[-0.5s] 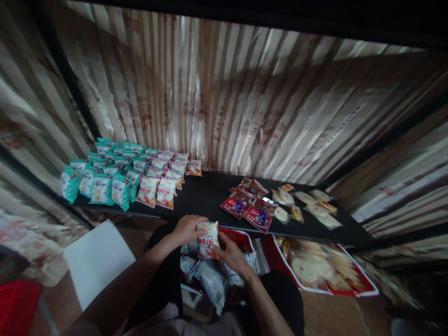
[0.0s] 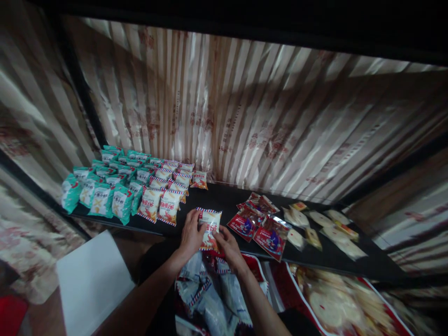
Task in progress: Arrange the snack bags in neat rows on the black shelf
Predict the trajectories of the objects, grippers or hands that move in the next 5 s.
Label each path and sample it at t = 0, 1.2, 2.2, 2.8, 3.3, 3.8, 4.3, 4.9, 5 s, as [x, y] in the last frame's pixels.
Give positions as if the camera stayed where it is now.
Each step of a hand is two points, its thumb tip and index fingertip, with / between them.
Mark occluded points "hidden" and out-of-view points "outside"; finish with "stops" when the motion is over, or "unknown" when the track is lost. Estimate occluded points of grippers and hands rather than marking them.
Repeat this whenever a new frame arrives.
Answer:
white snack bag with striped edges: [209, 229] [203, 183] [201, 181] [198, 186] stops
white snack bag with striped edges: hidden hidden hidden hidden [215, 320] [214, 317] [209, 309] [216, 300] [216, 297]
left hand: [202, 224]/[201, 212] [199, 197]/[201, 189] [198, 198]/[200, 188] [198, 203]/[202, 194] [202, 265]/[209, 257] [196, 308]/[200, 291] [203, 293]/[201, 294] [212, 284]/[209, 276] [211, 281]/[208, 273]
right hand: [214, 231]/[213, 227] [206, 186]/[206, 186] [204, 185]/[206, 187] [207, 197]/[209, 194] [212, 253]/[208, 248] [221, 311]/[220, 297] [206, 322]/[210, 292] [213, 306]/[213, 283] [215, 303]/[214, 282]

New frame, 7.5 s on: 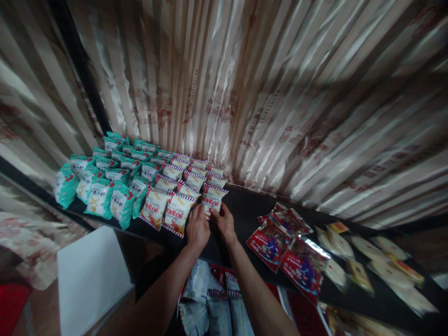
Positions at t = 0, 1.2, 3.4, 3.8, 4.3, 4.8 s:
white snack bag with striped edges: hidden [199, 295] outside outside [227, 301] [223, 254]
left hand: [203, 219]/[205, 206] [202, 294]/[207, 280] [213, 331]/[222, 324] [215, 317]/[223, 302] [214, 289]/[205, 257] [211, 266]/[210, 253]
right hand: [212, 208]/[216, 201] [209, 293]/[206, 279] unknown

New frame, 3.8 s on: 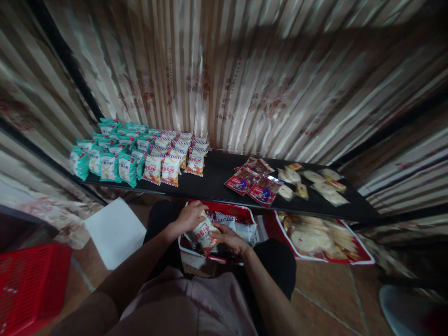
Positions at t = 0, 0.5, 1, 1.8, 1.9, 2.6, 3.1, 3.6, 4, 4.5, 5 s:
white snack bag with striped edges: [205, 233] [210, 208] [205, 184] [193, 168] stops
white snack bag with striped edges: hidden hidden hidden hidden hidden hidden hidden [210, 236] [209, 236] [207, 227] [210, 222]
left hand: [204, 217]/[208, 211] [202, 206]/[196, 193] [200, 196]/[199, 190] [187, 181]/[188, 173] [188, 181]/[190, 174] [189, 188]/[193, 180] [207, 230]/[213, 225] [208, 229]/[207, 221] [206, 225]/[206, 226] [203, 221]/[203, 223] [206, 219]/[203, 210]
right hand: [211, 234]/[206, 228] [216, 212]/[213, 210] [209, 189]/[207, 188] [197, 176]/[200, 174] [198, 176]/[201, 173] [209, 190]/[210, 187] [217, 237]/[214, 229] [215, 238]/[211, 227] [215, 239]/[215, 228] [207, 235]/[211, 220] [212, 228]/[213, 214]

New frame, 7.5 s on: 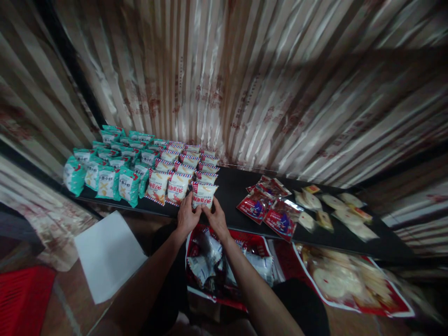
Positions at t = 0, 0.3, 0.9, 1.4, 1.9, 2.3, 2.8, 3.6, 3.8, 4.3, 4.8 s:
left hand: [198, 206]/[194, 192] [200, 205]/[194, 189] [198, 206]/[196, 196] [197, 209]/[199, 208] [191, 212]/[195, 209] [191, 211]/[194, 208] [197, 210]/[200, 208] [199, 205]/[201, 206] stops
right hand: [203, 205]/[208, 195] [205, 202]/[209, 197] [207, 201]/[211, 195] [204, 203]/[211, 196] [202, 202]/[207, 198] [200, 202]/[205, 198] [212, 199]/[211, 193] [213, 185]/[215, 180] [214, 185]/[214, 181] [217, 180]/[213, 179] [224, 188]/[222, 185]

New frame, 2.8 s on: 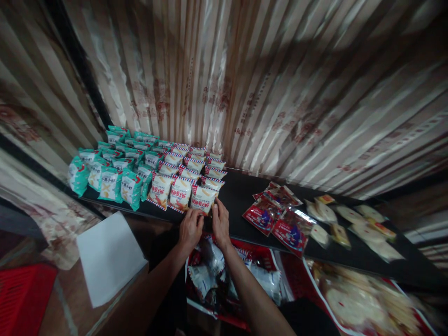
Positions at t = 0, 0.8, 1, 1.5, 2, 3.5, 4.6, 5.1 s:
white snack bag with striped edges: hidden hidden hidden hidden hidden [245, 292] [269, 253] [251, 196]
left hand: [200, 217]/[203, 215] [202, 212]/[204, 213] [202, 212]/[204, 213] [202, 212]/[205, 213] [204, 214]/[206, 215] [245, 288]/[229, 270] [254, 246]/[245, 235] [242, 198]/[235, 193]
right hand: [216, 206]/[215, 200] [218, 191]/[219, 186] [218, 191]/[218, 186] [221, 185]/[218, 184] [229, 195]/[227, 191] [254, 296]/[242, 281] [268, 251]/[260, 239] [250, 201]/[246, 197]

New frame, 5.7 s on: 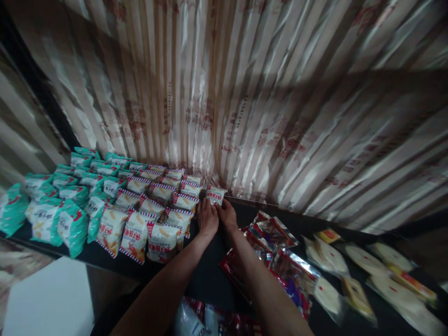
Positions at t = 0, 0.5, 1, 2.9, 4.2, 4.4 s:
white snack bag with striped edges: [214, 197] [209, 192] [209, 192] [206, 216] stops
white snack bag with striped edges: hidden hidden hidden outside outside [232, 313]
right hand: [217, 204]/[219, 200] [212, 198]/[215, 195] [212, 198]/[215, 194] outside outside/[231, 326] outside/[237, 300]

